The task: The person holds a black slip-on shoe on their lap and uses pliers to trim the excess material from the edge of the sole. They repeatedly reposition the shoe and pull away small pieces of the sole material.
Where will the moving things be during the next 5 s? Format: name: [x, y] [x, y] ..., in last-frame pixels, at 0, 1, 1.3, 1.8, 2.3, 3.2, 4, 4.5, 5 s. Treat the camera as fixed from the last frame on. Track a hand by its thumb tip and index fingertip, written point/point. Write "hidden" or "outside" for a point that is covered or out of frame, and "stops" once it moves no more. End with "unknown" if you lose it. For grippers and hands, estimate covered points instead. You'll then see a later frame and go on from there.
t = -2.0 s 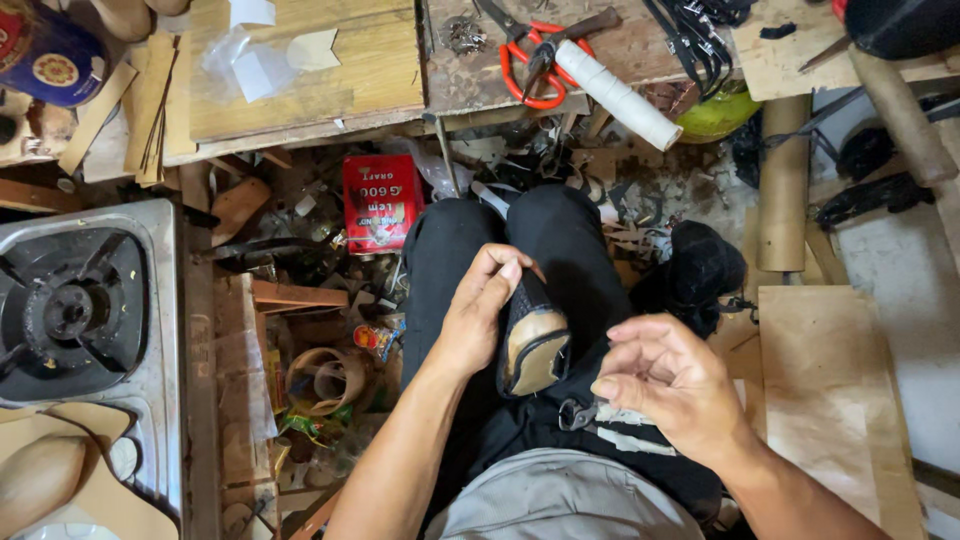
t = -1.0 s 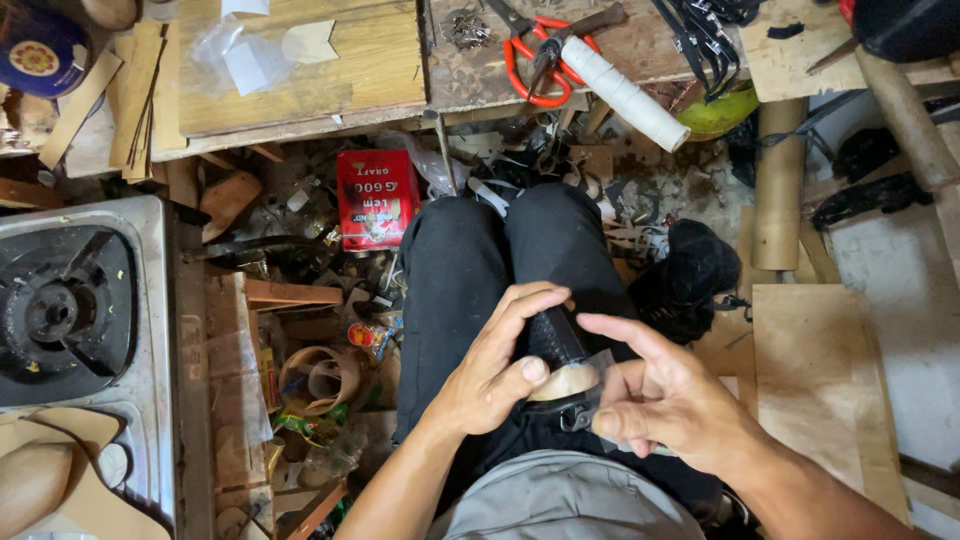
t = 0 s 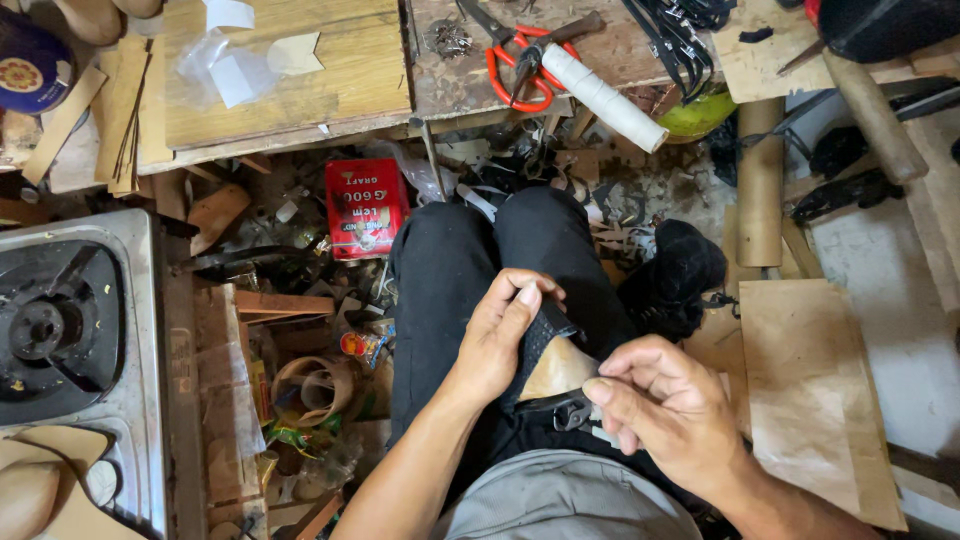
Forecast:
small clear plastic sheet: [594, 381] [571, 374] [570, 375] [575, 380] [576, 403] [581, 392] [582, 385] [588, 400] [583, 393]
left hand: [534, 290]/[551, 291] [521, 298]/[552, 294] [525, 298]/[555, 285] [533, 311]/[552, 292] [537, 342]/[554, 308] [543, 368]/[549, 310] [546, 336]/[558, 299] [557, 352]/[567, 306] [556, 375]/[554, 308]
right hand: [600, 393]/[607, 375] [583, 387]/[571, 363] [554, 424]/[557, 353] [571, 433]/[566, 360] [580, 441]/[567, 368] [583, 440]/[575, 381] [584, 431]/[575, 374] [588, 436]/[575, 373] [584, 436]/[583, 372]

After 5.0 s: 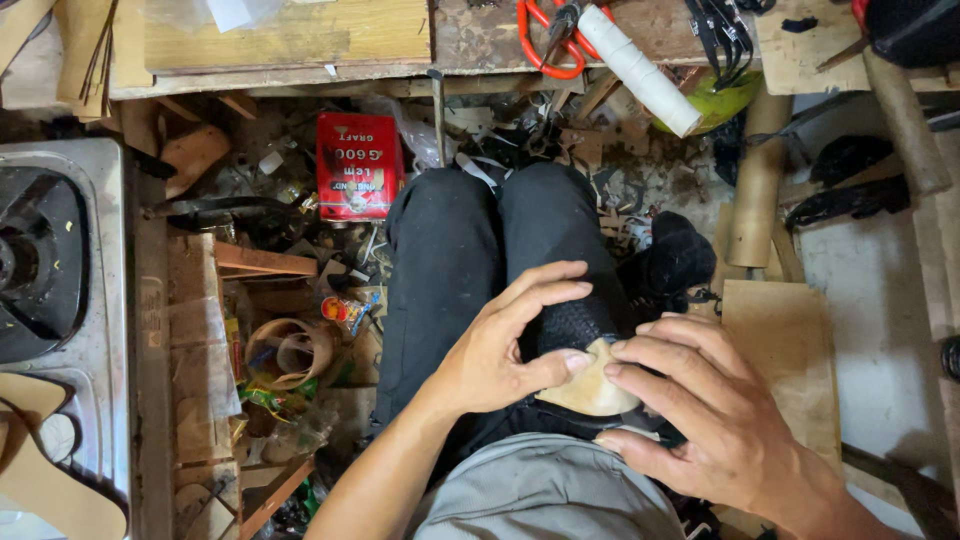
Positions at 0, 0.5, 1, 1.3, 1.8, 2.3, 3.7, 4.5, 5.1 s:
black slip-on shoe on a wooden last: [585, 357] [585, 359] [596, 369] [599, 373] [587, 377] [582, 381] [584, 373] stops
left hand: [579, 364]/[585, 291] [576, 365]/[587, 302] [579, 356]/[572, 341] [583, 364]/[576, 352] [584, 409]/[597, 360] [589, 443]/[594, 354] [586, 427]/[600, 359] [597, 421]/[608, 344] [593, 438]/[602, 345]
right hand: [607, 433]/[617, 365] [601, 435]/[614, 366] [603, 437]/[614, 372] [604, 442]/[610, 366] [612, 448]/[604, 368] [606, 447]/[601, 367] [610, 435]/[614, 366] [614, 426]/[617, 371] [640, 408]/[633, 368]

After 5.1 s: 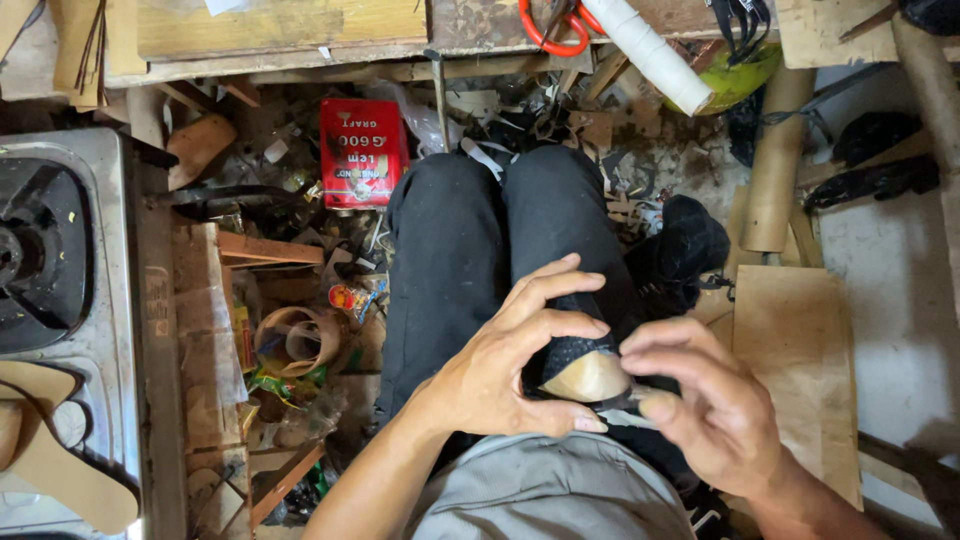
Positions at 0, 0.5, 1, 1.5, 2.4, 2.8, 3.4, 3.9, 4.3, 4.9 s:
small clear plastic sheet: [606, 381] [601, 401] [595, 402] [597, 388] [621, 369] [619, 368] [621, 372] [621, 374] [616, 380] [622, 383]
left hand: [587, 430]/[597, 332] [599, 415]/[610, 335] [593, 425]/[610, 340] [591, 420]/[603, 330] [589, 317]/[612, 281] [590, 322]/[611, 288] [592, 374]/[616, 307] [595, 376]/[604, 310] [577, 372]/[600, 309] [584, 363]/[605, 314]
right hand: [638, 399]/[631, 356] [615, 391]/[604, 327] [614, 386]/[599, 329] [616, 395]/[626, 357] [639, 391]/[621, 353] [628, 395]/[612, 352] [621, 408]/[619, 352] [624, 408]/[642, 366] [614, 405]/[638, 372] [614, 397]/[636, 370]

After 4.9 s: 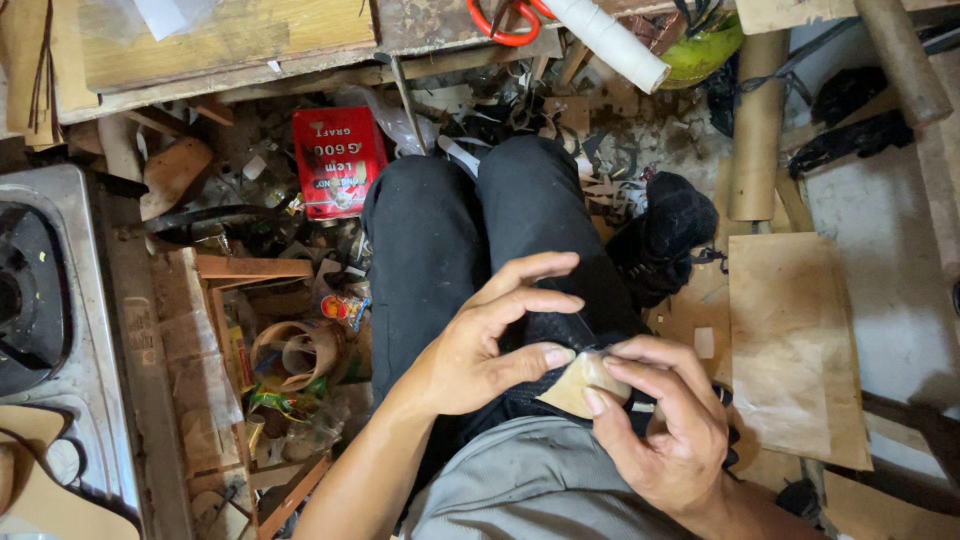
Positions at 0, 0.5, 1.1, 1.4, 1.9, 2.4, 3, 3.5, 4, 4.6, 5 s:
black slip-on shoe on a wooden last: [567, 363] [574, 366] [572, 376] [581, 378] [579, 357] [571, 354] [564, 355] [559, 341] [563, 344] [567, 342] [559, 325]
small clear plastic sheet: [602, 375] [601, 369] [598, 379] [611, 375] [602, 359] [591, 355] [584, 353] [593, 355] [587, 353] [589, 343] [574, 331]
left hand: [559, 359]/[575, 306] [568, 373]/[593, 342] [569, 388]/[591, 362] [579, 379]/[601, 352] [569, 362]/[587, 335] [559, 374]/[579, 335] [564, 361]/[582, 332] [543, 324]/[545, 264] [555, 366]/[569, 293] [559, 349]/[568, 312] [563, 390]/[564, 335]
right hand: [595, 390]/[613, 361] [598, 383]/[621, 356] [601, 392]/[617, 372] [612, 400]/[619, 363] [606, 397]/[624, 350] [596, 379]/[605, 343] [590, 377]/[602, 345] [597, 377]/[608, 347] [598, 380]/[608, 349] [599, 368]/[613, 339] [585, 374]/[592, 332]

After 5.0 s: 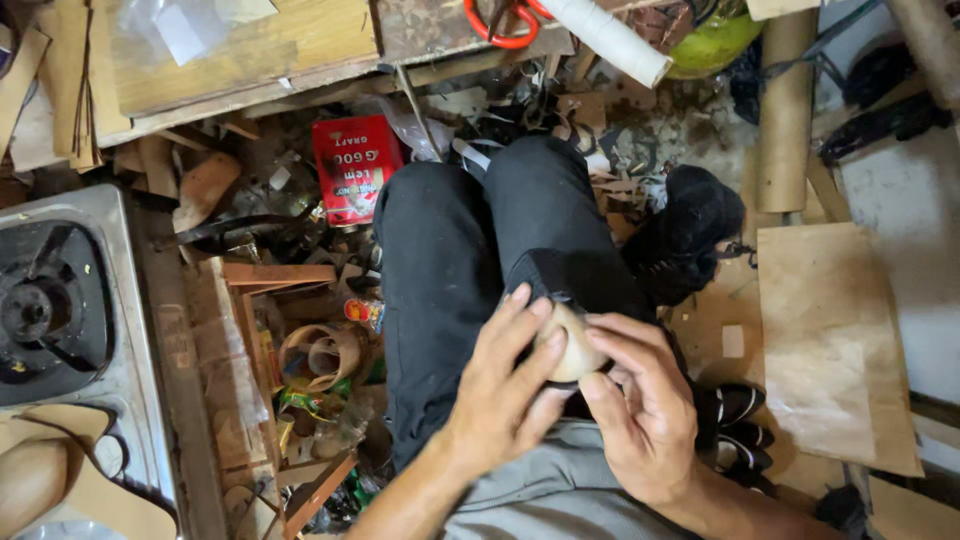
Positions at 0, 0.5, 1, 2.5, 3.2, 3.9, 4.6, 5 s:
black slip-on shoe on a wooden last: [561, 324] [512, 298] [490, 288] [511, 339] [521, 336] [507, 338] [512, 356] [510, 358]
small clear plastic sheet: [576, 330] [513, 276] [491, 256] [518, 299] [533, 294] [504, 294] [519, 307] [511, 322]
left hand: [567, 388]/[563, 334] [491, 351]/[497, 278] [519, 334]/[472, 251] [497, 308]/[502, 279] [493, 316]/[504, 289] [467, 319]/[473, 288] [479, 332]/[485, 300] [477, 337]/[483, 305]
right hand: [589, 373]/[594, 330] [521, 344]/[520, 298] [506, 325]/[496, 283] [532, 325]/[506, 287] [574, 343]/[573, 289] [561, 330]/[545, 281] [560, 335]/[553, 277] [536, 345]/[528, 309]

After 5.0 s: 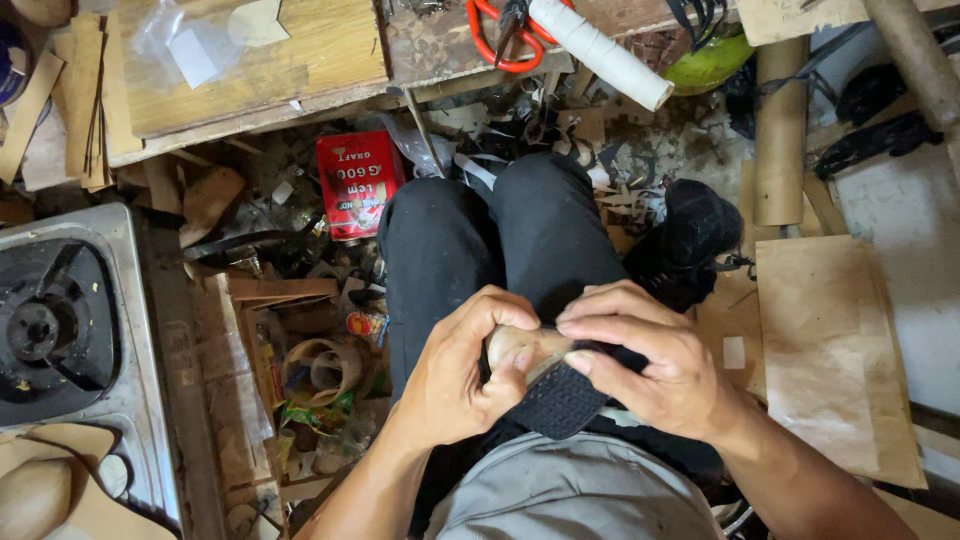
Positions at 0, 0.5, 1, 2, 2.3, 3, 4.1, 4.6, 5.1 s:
black slip-on shoe on a wooden last: [552, 375] [545, 379] [544, 384] [527, 381] [537, 373] [556, 375] [552, 380] stops
small clear plastic sheet: [552, 339] [548, 337] [550, 345] [539, 342] [553, 339] [550, 351] [560, 354] [559, 359] [564, 371]
left hand: [518, 354]/[525, 323] [511, 353]/[517, 322] [522, 356]/[527, 327] [513, 356]/[510, 328] [518, 361]/[517, 335] [535, 370]/[536, 334] [538, 374]/[539, 338] [550, 383]/[553, 350] [567, 398]/[557, 355]
right hand: [576, 361]/[569, 326] [586, 359]/[570, 332] [573, 357]/[576, 338] [584, 399]/[576, 328] [587, 371]/[585, 333] [595, 357]/[594, 341] [595, 368]/[599, 348] [593, 373]/[601, 352] [598, 390]/[600, 362]

